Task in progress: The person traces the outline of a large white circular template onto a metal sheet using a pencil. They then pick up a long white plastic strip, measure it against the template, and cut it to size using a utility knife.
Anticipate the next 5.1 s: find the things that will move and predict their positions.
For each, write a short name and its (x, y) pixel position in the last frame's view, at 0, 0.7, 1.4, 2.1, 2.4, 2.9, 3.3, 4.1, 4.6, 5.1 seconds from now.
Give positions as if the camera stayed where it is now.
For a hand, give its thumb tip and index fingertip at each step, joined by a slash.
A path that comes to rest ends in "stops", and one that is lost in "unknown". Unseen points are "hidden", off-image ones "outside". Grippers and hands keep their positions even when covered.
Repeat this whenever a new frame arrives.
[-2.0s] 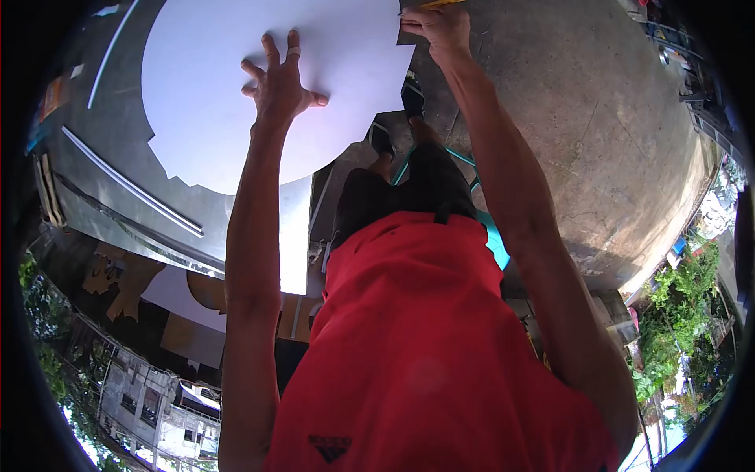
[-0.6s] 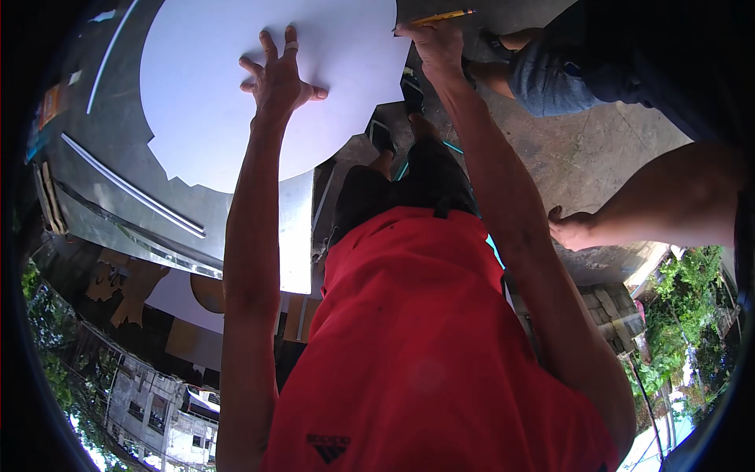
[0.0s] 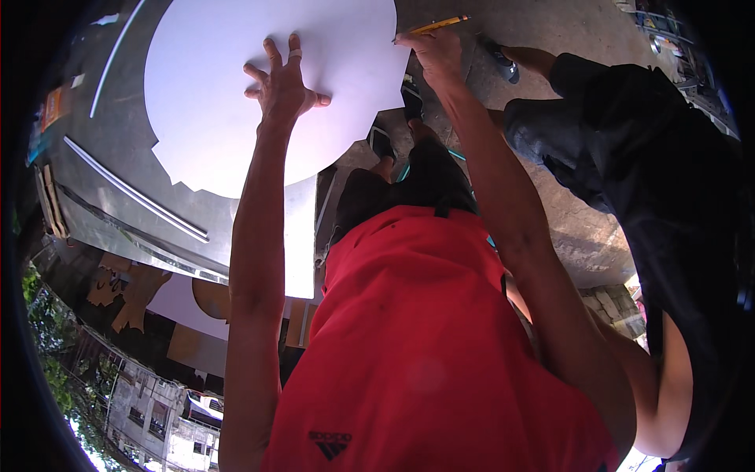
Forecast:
large white circular template with tabs: (274, 76) (269, 73) (255, 96) (251, 88) (262, 78) stops
yellow pencil: (432, 27) (436, 18) (394, 62) (432, 59) (450, 41) (443, 51) (444, 54) (445, 48) (446, 49) (444, 59)
left hand: (320, 97)/(297, 36) (314, 174)/(322, 179) (279, 201)/(274, 203) (340, 152)/(346, 148) (399, 118)/(393, 104) (307, 115)/(306, 50) unknown
right hand: (398, 39)/(405, 36) (417, 38)/(416, 31) (378, 92)/(380, 82) (403, 79)/(406, 76) (412, 42)/(417, 39) (408, 42)/(415, 41) (410, 44)/(416, 42) (410, 41)/(417, 39) (409, 40)/(416, 39) (407, 50)/(413, 49)

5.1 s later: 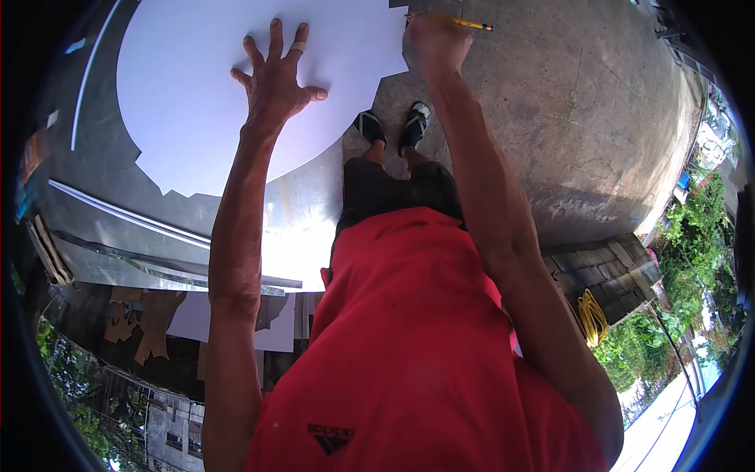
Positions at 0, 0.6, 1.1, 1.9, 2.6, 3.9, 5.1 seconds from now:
yellow pencil: (457, 22) (449, 36) (446, 47) (444, 50) (441, 35) (439, 33) (442, 43)
right hand: (417, 16)/(421, 15) (412, 31)/(416, 29) (410, 43)/(416, 43) (411, 49)/(413, 48) (411, 45)/(411, 43) (407, 44)/(411, 40) (413, 57)/(414, 53)

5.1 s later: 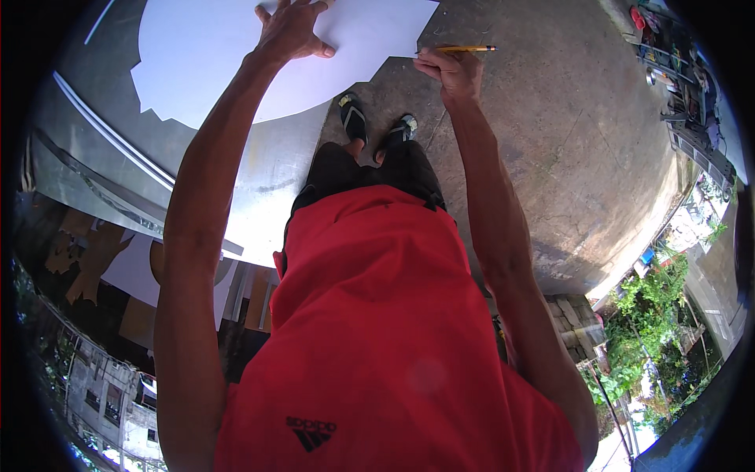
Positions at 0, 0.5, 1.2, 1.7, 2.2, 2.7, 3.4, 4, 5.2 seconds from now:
large white circular template with tabs: (281, 24) (281, 24) (281, 24) outside outside outside outside (287, 5) (265, 33)
yellow pencil: (458, 48) (493, 69) (494, 5) (519, 33) (521, 37) (519, 36) (508, 18) (481, 18) outside
left hand: (327, 56)/outside (326, 45)/outside (380, 82)/(382, 78) (386, 69)/(388, 64) (385, 63)/(386, 61) (380, 60)/(385, 57) (382, 62)/(388, 58) (341, 86)/(352, 83) (370, 93)/(385, 85)
right hand: (426, 51)/(428, 50) (465, 67)/(464, 65) (471, 10)/(467, 7) (502, 40)/(499, 38) (506, 45)/(502, 41) (503, 45)/(499, 39) (491, 30)/(490, 24) (462, 33)/(460, 26) outside

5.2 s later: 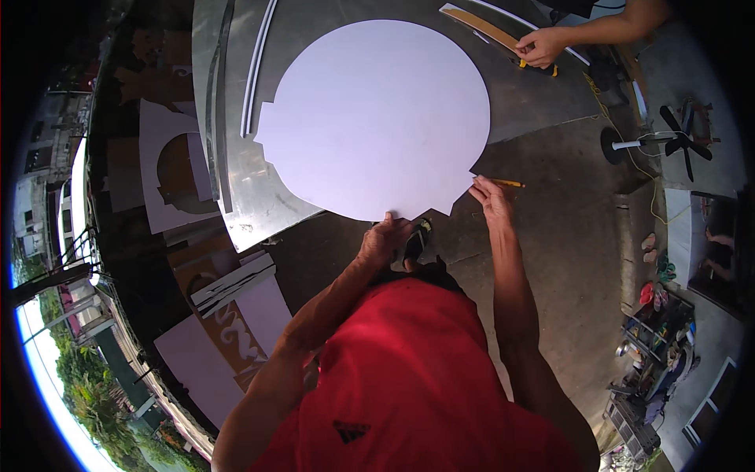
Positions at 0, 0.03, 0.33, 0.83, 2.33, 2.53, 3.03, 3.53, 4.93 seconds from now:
large white circular template with tabs: (377, 118) (378, 118) (391, 116) (381, 113) (396, 120) stops
yellow pencil: (504, 182) (507, 178) (539, 159) (515, 193) (524, 192) (526, 194) (526, 205) (522, 211) (518, 189)
left hand: (386, 211)/(400, 215) (391, 210)/(406, 215) (447, 215)/(453, 223) (299, 153)/(279, 138) (318, 129)/(316, 122) (364, 117)/(367, 111) (622, 119)/(679, 114) (430, 132)/(437, 120) (426, 144)/(436, 128)
right hand: (480, 178)/(480, 177) (483, 173)/(483, 173) (512, 150)/(514, 150) (495, 178)/(498, 179) (507, 172)/(511, 174) (509, 176)/(511, 177) (510, 188)/(510, 189) (507, 194)/(507, 195) (512, 167)/(512, 169)

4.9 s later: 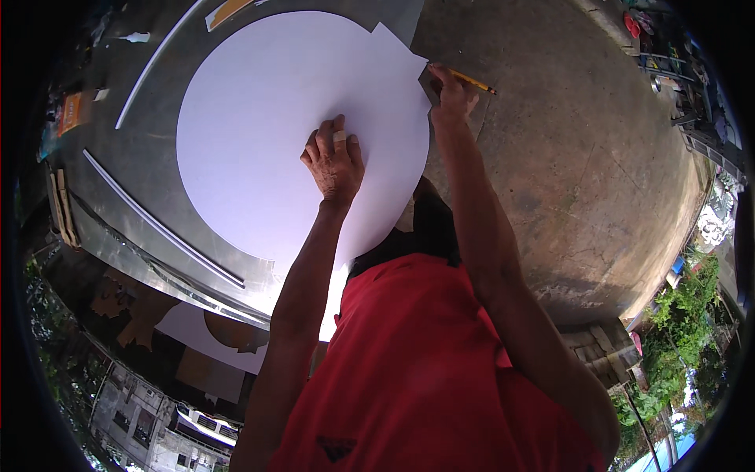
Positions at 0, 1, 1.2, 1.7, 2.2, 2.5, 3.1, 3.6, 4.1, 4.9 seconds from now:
yellow pencil: (466, 78) (471, 79) (470, 78) (470, 81) (465, 84) (462, 88) (469, 74) (457, 65) (453, 60) (460, 73)
right hand: (438, 66)/(441, 66) (441, 65)/(448, 64) (440, 65)/(449, 64) (436, 67)/(448, 67) (435, 73)/(444, 73) (429, 78)/(440, 76) (438, 81)/(440, 75) (428, 73)/(428, 68) (424, 72)/(426, 64) (431, 83)/(434, 76)

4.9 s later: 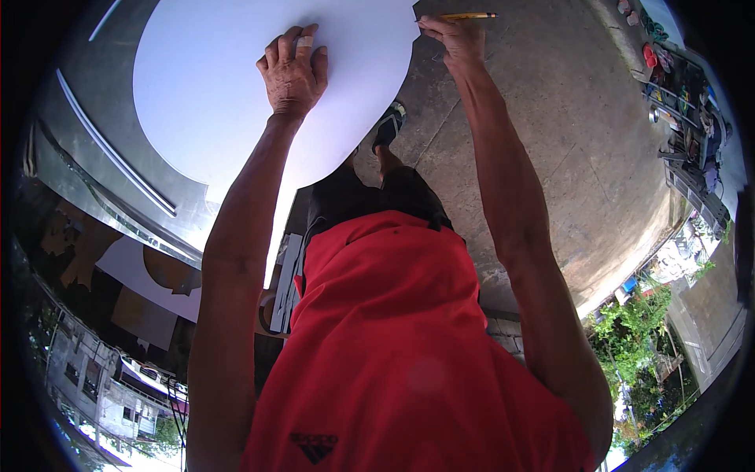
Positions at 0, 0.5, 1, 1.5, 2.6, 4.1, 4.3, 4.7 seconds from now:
yellow pencil: (460, 17) (462, 24) (462, 97) (460, 76) (479, 49) stops
left hand: (322, 49)/(315, 26) (322, 48)/(316, 24) (306, 58)/(297, 36) (285, 162)/(235, 126) (299, 151)/(267, 93) (298, 150)/(267, 93) unknown
right hand: (425, 18)/(430, 14) (427, 26)/(432, 23) (439, 92)/(437, 89) (432, 66)/(431, 64) (451, 29)/(459, 29) (450, 23)/(459, 25) (448, 24)/(457, 27) (444, 29)/(458, 30)

